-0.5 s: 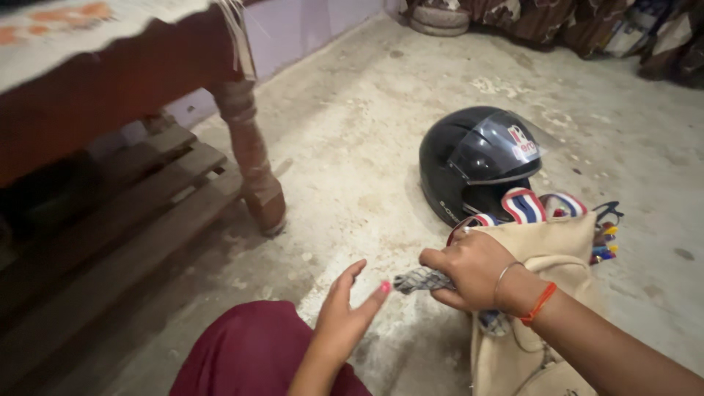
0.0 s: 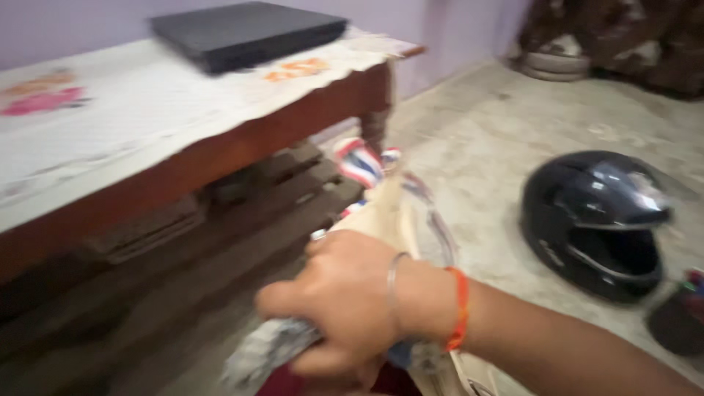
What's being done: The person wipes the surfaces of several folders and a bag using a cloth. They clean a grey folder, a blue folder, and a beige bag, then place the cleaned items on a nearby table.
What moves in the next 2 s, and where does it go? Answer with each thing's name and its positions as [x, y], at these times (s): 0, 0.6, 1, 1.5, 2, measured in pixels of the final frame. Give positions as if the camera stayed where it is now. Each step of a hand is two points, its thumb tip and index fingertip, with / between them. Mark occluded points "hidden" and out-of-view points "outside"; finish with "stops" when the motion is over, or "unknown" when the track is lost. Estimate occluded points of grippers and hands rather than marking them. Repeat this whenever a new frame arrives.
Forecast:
beige bag: [401, 247] [360, 299] [295, 335] [277, 321] [272, 340]
grey and blue checkered cloth: [280, 342] [164, 300] [283, 202] [115, 363] [184, 296]
left hand: [406, 372]/[397, 317] [271, 380]/[259, 337] outside/[233, 356] outside/[162, 366] outside/[163, 362]
right hand: [306, 364]/[289, 317] [164, 314]/[138, 276] [263, 169]/[259, 171] [149, 388]/[109, 377] [201, 306]/[189, 289]

